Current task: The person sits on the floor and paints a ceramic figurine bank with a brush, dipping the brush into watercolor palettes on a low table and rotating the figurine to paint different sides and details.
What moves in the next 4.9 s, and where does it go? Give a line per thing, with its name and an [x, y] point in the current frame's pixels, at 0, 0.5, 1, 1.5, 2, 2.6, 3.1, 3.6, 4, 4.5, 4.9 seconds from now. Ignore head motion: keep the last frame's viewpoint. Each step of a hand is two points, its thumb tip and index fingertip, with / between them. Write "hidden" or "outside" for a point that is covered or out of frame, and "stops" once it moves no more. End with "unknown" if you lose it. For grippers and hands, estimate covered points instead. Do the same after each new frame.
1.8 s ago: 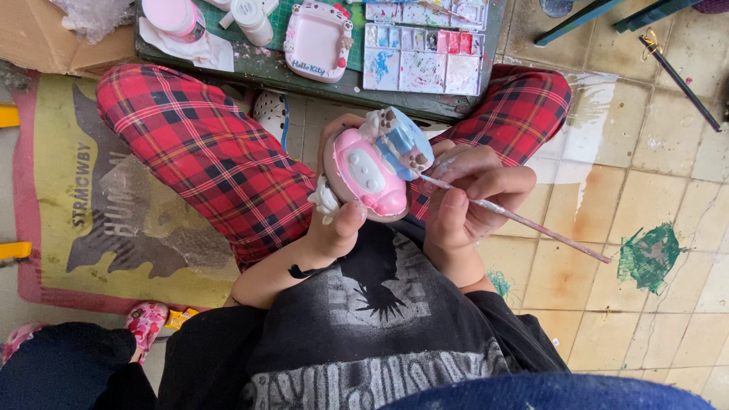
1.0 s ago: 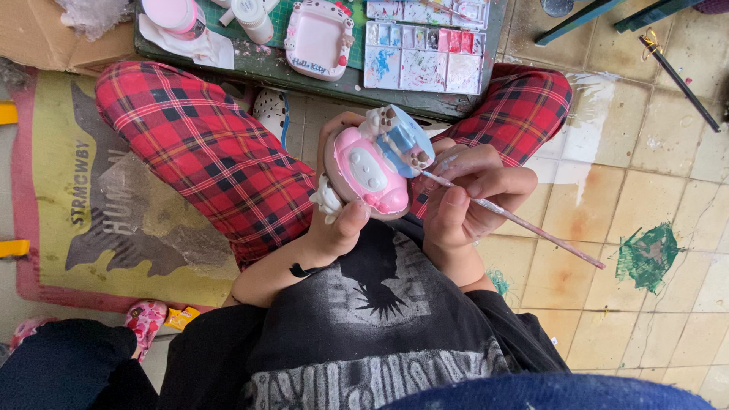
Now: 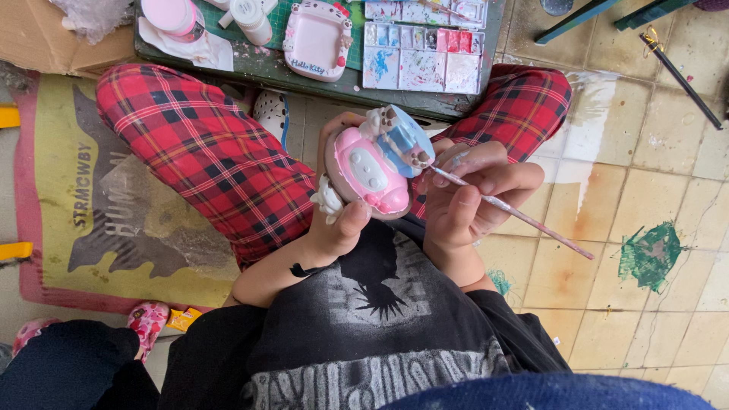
pink and blue ceramic figurine bank: [372, 166] [373, 165] [371, 166] [305, 128] [305, 130] [347, 147] [359, 161] [364, 168] stops
thin paint-stained pink paintbrush: [510, 210] [512, 211] [511, 213] [491, 38] [459, 36] [519, 130] [521, 198] [523, 205] [511, 212] stops
left hand: [371, 204]/[358, 119] [372, 204]/[358, 122] [370, 201]/[356, 121] [291, 169]/[294, 113] [291, 174]/[294, 118] [356, 191]/[314, 109] [367, 215]/[323, 117] [383, 223]/[321, 124] stops
right hand: [470, 192]/[491, 180] [469, 190]/[489, 179] [467, 190]/[487, 181] [456, 27]/[465, 30] [449, 27]/[460, 31] [491, 99]/[494, 96] [476, 180]/[486, 162] [468, 186]/[491, 170] [453, 190]/[485, 175] [448, 192]/[478, 176] [449, 185]/[478, 172]

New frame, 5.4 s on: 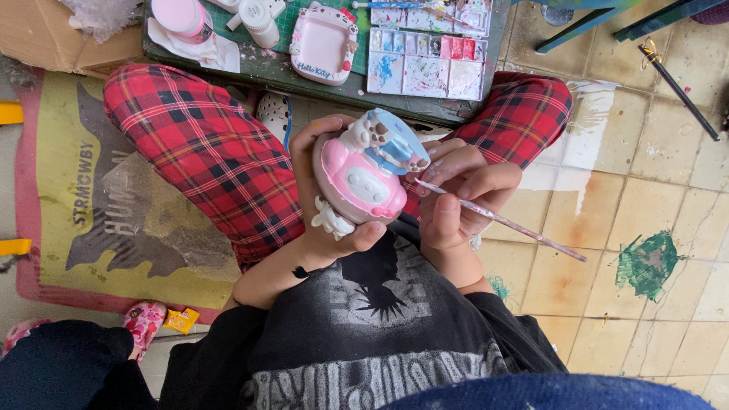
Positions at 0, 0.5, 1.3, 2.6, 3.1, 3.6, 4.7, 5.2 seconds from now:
thin paint-stained pink paintbrush: [499, 220] [488, 231] [509, 224] [479, 247] [482, 249] [507, 230] [510, 227] [493, 230]
left hand: [382, 223]/[328, 129] [385, 230]/[328, 134] [383, 229]/[324, 134] [387, 230]/[325, 135] [386, 234]/[325, 137] [389, 238]/[328, 140] [394, 230]/[333, 136] [391, 229]/[327, 135]
right hand: [445, 198]/[470, 182] [435, 196]/[465, 188] [455, 199]/[481, 191] [434, 197]/[469, 201] [435, 205]/[469, 204] [458, 203]/[482, 193] [459, 196]/[482, 187] [443, 192]/[471, 188]

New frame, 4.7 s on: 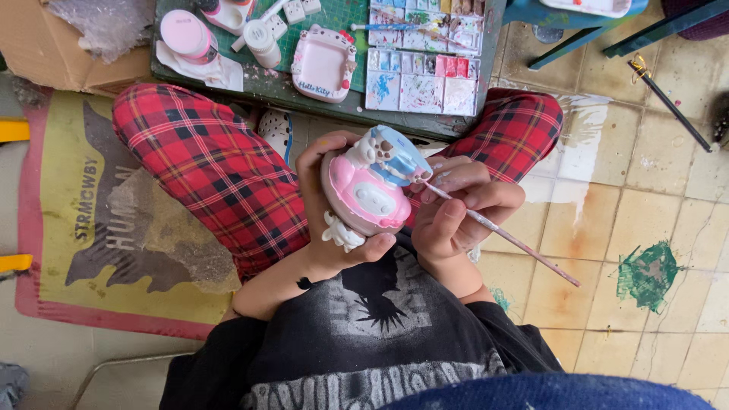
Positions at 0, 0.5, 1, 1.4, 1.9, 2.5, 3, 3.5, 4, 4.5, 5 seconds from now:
thin paint-stained pink paintbrush: [499, 231] [483, 235] [485, 232] [486, 234] [486, 233] [473, 239] [476, 243] [474, 242] [485, 239] [477, 240] [472, 241]
left hand: [390, 236]/[333, 148] [388, 235]/[328, 148] [387, 233]/[328, 149] [389, 233]/[329, 148] [390, 230]/[327, 148] [399, 227]/[328, 148] [402, 227]/[327, 149] [402, 226]/[327, 149] [402, 228]/[326, 149] [400, 227]/[327, 148] [404, 222]/[325, 144]
right hand: [450, 202]/[472, 195] [436, 199]/[463, 196] [434, 196]/[460, 191] [437, 199]/[462, 193] [437, 194]/[459, 190] [427, 197]/[454, 198] [429, 195]/[456, 195] [428, 195]/[456, 194] [438, 193]/[463, 192] [428, 194]/[455, 194] [424, 190]/[452, 192]

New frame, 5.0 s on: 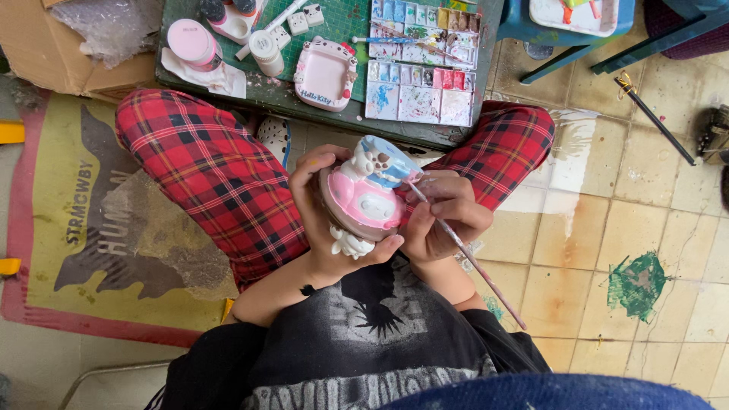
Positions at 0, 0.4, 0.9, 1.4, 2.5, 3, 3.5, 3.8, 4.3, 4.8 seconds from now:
pink and blue ceramic figurine bank: [366, 194] [367, 191] [366, 190] [364, 190] [318, 158] [272, 154] [269, 143] [337, 160] [349, 171] [353, 173]
thin paint-stained pink paintbrush: [466, 253] [458, 255] [460, 256] [465, 258] [513, 113] [466, 75] [484, 90] [488, 161] [501, 203] [503, 216]
right hand: [419, 203]/[446, 205] [418, 203]/[444, 206] [420, 195]/[444, 201] [422, 200]/[446, 205] [495, 89]/[495, 89] [450, 73]/[456, 72] [455, 75]/[457, 74] [456, 146]/[457, 142] [442, 195]/[448, 178] [450, 198]/[455, 183]

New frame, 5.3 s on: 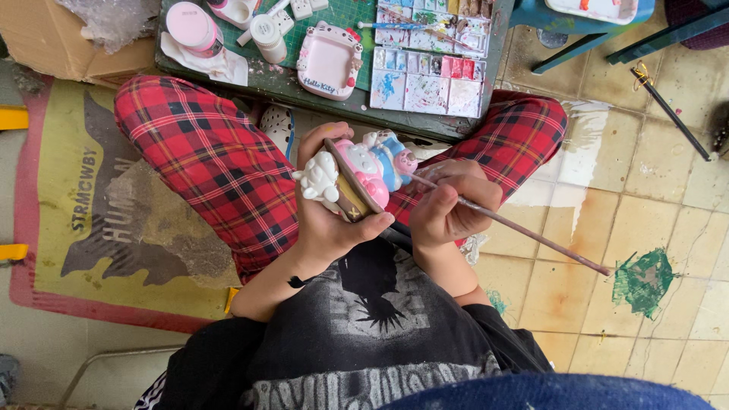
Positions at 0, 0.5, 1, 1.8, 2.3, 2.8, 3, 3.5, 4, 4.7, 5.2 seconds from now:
pink and blue ceramic figurine bank: [357, 172] [354, 173] [352, 172] [316, 149] [298, 144] [327, 151] [345, 167] [358, 176] stops
thin paint-stained pink paintbrush: [508, 223] [515, 219] [510, 218] [504, 59] [467, 60] [507, 120] [473, 205] [462, 227] [463, 230] stops
left hand: [391, 213]/[340, 135] [389, 212]/[336, 137] [389, 213]/[335, 137] [332, 185]/[308, 105] [321, 182]/[270, 104] [369, 191]/[290, 116] [392, 202]/[298, 134] [406, 207]/[318, 150] [409, 209]/[324, 155] stops
right hand: [451, 192]/[461, 178] [459, 191]/[467, 177] [453, 189]/[461, 177] [464, 56]/[468, 59] [461, 59]/[468, 59] [475, 97]/[476, 92] [448, 181]/[454, 175] [426, 198]/[444, 193] [424, 200]/[444, 194] [423, 195]/[442, 193] [425, 195]/[448, 193]

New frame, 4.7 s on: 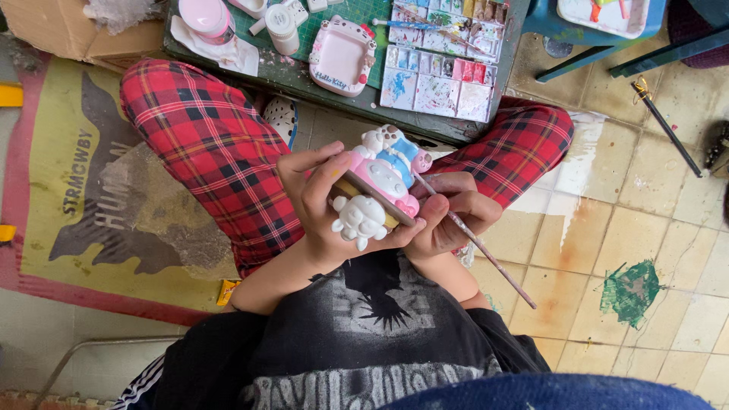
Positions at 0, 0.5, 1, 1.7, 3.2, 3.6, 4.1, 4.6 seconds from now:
pink and blue ceramic figurine bank: [378, 184] [376, 185] [371, 183] [371, 186] [366, 184] [363, 183] [362, 182] [354, 173]
thin paint-stained pink paintbrush: [473, 238] [475, 239] [474, 237] [477, 239] [479, 239] [479, 232] [487, 230] [482, 240]
left hand: [420, 213]/[345, 158] [421, 214]/[342, 158] [414, 216]/[334, 158] [414, 221]/[337, 160] [410, 224]/[329, 155] [406, 227]/[325, 151] [405, 227]/[324, 151] [376, 221]/[328, 135]
right hand: [435, 200]/[453, 199] [437, 200]/[459, 199] [435, 200]/[453, 200] [440, 203]/[459, 202] [437, 201]/[458, 201] [434, 196]/[452, 198] [448, 196]/[460, 193] [445, 214]/[459, 205]

